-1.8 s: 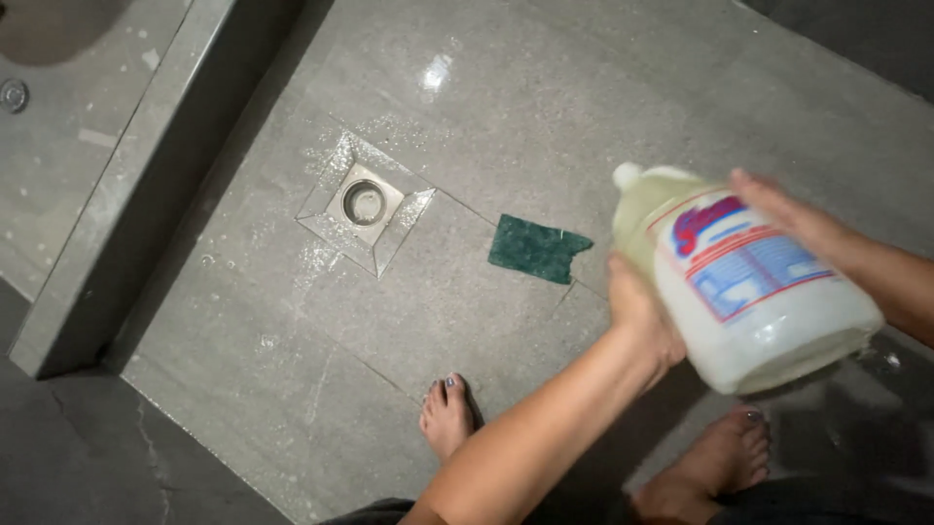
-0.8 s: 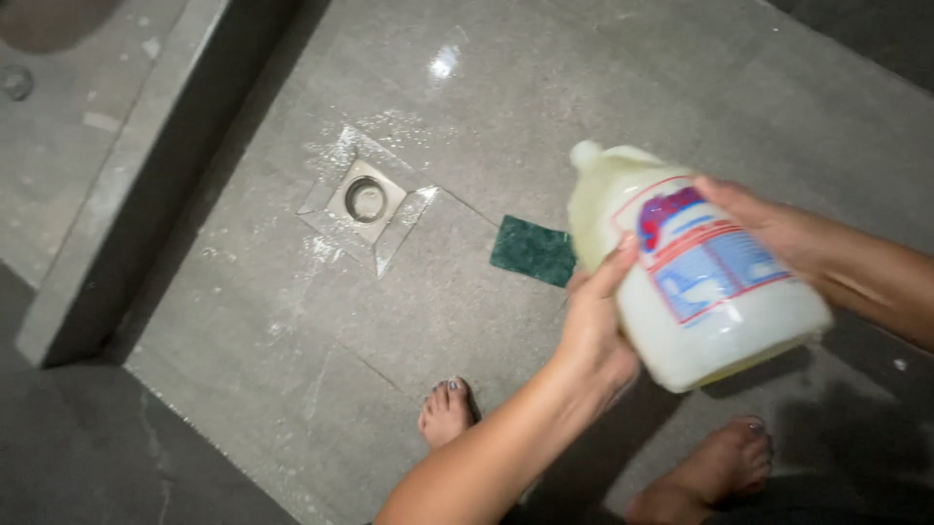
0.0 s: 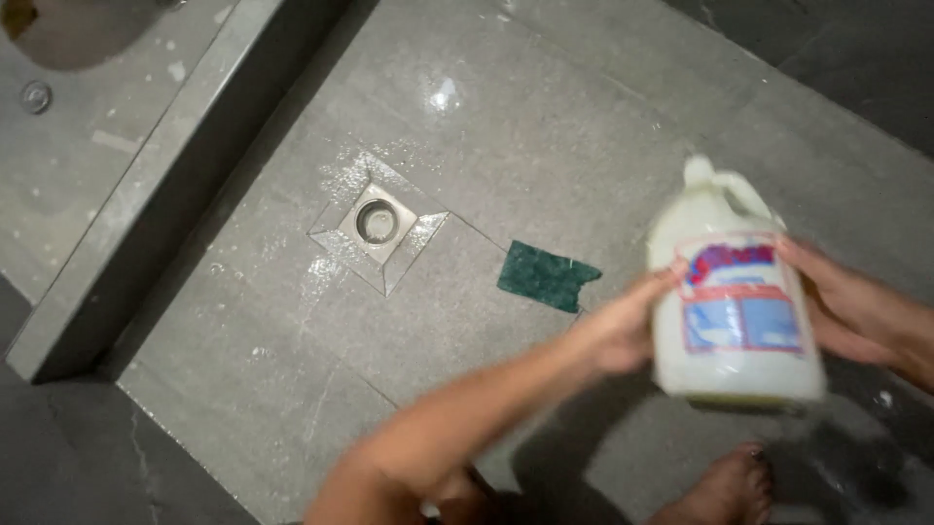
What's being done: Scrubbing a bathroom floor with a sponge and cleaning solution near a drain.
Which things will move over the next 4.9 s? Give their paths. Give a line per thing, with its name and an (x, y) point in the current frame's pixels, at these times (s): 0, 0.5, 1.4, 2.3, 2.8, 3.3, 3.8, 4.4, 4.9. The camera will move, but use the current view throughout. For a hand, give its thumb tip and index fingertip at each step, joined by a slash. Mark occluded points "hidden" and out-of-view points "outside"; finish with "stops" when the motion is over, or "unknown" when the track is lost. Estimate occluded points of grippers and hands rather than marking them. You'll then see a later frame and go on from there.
white plastic jug of cleaning solution: (730, 299) (353, 229) (234, 309) stops
green scouring pad: (547, 277) (547, 277) (516, 265) (489, 141) (451, 164) (372, 92) (334, 40) (695, 135) (656, 17)
left hand: (679, 260)/(707, 268) (318, 262)/(353, 231) (282, 428)/(274, 395) (434, 214)/(404, 193) (434, 214)/(406, 193) (440, 218)/(411, 196) (444, 216)/(417, 196) (438, 219)/(410, 196) (436, 227)/(416, 193)
right hand: (765, 234)/(725, 252) (371, 193)/(366, 184) (526, 266)/(504, 248) (507, 187)/(494, 162) (503, 212)/(453, 203) (435, 173)/(393, 147) (363, 107)/(345, 84) (645, 176)/(661, 149) (640, 106)/(648, 74)

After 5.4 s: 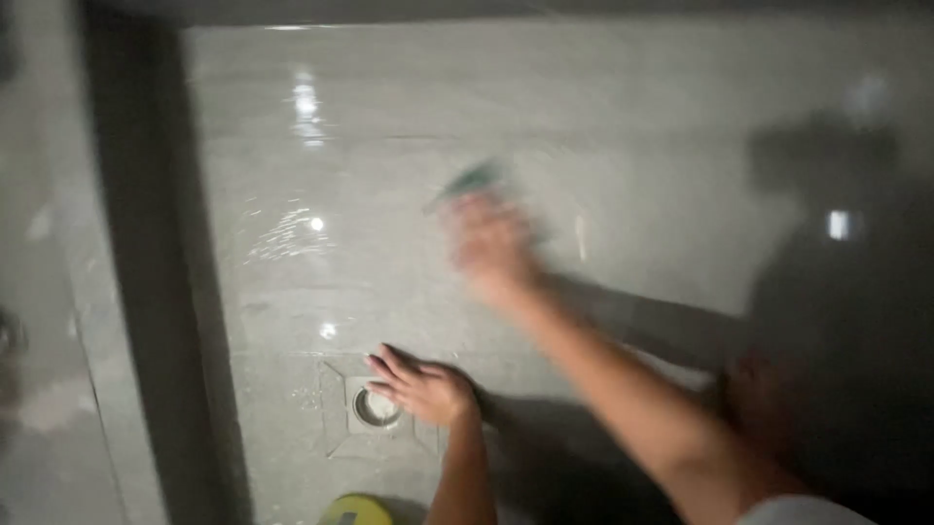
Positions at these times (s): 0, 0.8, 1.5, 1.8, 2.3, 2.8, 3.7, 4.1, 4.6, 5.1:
green scouring pad: (485, 197) (887, 275) (792, 136) (883, 140) (793, 67) (573, 185) (476, 166) (497, 149) (522, 129) (271, 228)
left hand: (416, 364)/(381, 344) (523, 249)/(484, 222) (515, 244)/(481, 216) (518, 245)/(486, 216) (512, 249)/(481, 217) (509, 250)/(480, 216) (513, 259)/(483, 224) (513, 257)/(485, 217) (426, 275)/(394, 243) (255, 298)/(206, 303)
right hand: (503, 263)/(509, 223) (842, 254)/(890, 243) (752, 181)/(767, 147) (833, 94)/(873, 87) (741, 126)/(759, 90) (572, 206)/(576, 164) (480, 192)/(481, 151) (671, 207)/(679, 177) (533, 162)/(533, 131) (291, 252)/(268, 212)

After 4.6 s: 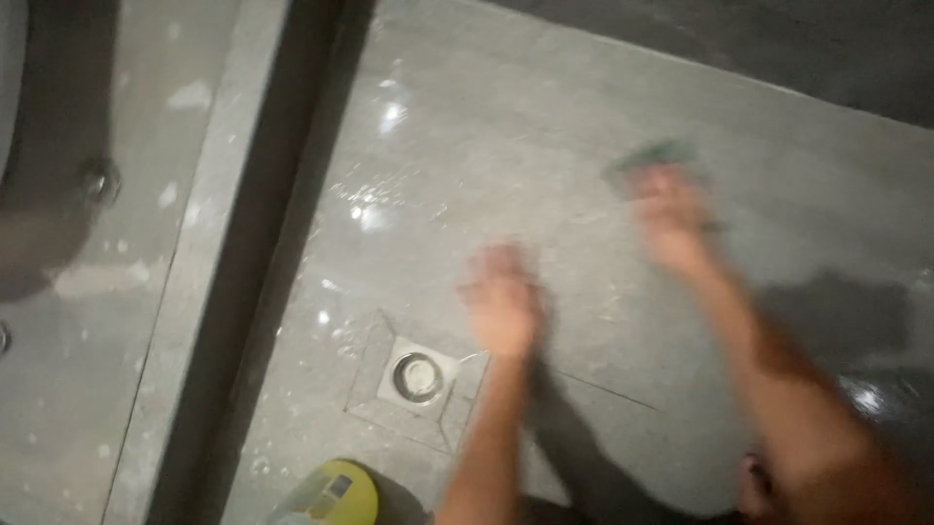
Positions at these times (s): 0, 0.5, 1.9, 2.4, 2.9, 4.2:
green scouring pad: (660, 172) (391, 196) (510, 21) (541, 125) (661, 216) (477, 345)
left hand: (524, 285)/(504, 245) (355, 257)/(311, 247) (358, 264)/(315, 250) (363, 252)/(322, 237) (411, 354)/(369, 334) (465, 479)/(421, 483)
right hand: (662, 207)/(669, 177) (402, 224)/(394, 181) (480, 64)/(488, 35) (497, 156)/(493, 122) (634, 267)/(626, 226) (500, 381)/(471, 360)

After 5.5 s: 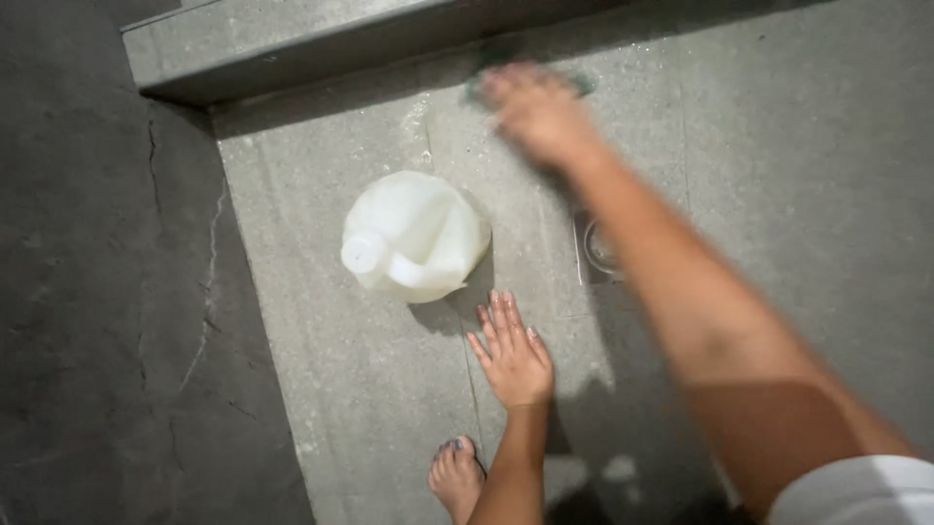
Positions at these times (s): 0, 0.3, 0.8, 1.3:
green scouring pad: (525, 80) (920, 50) (737, 211) outside
left hand: (529, 327)/(504, 291) (524, 327)/(497, 292) (516, 324)/(491, 286) (700, 360)/(702, 309)
right hand: (519, 121)/(512, 77) (837, 94)/(864, 55) (699, 240)/(721, 187) (893, 515)/outside

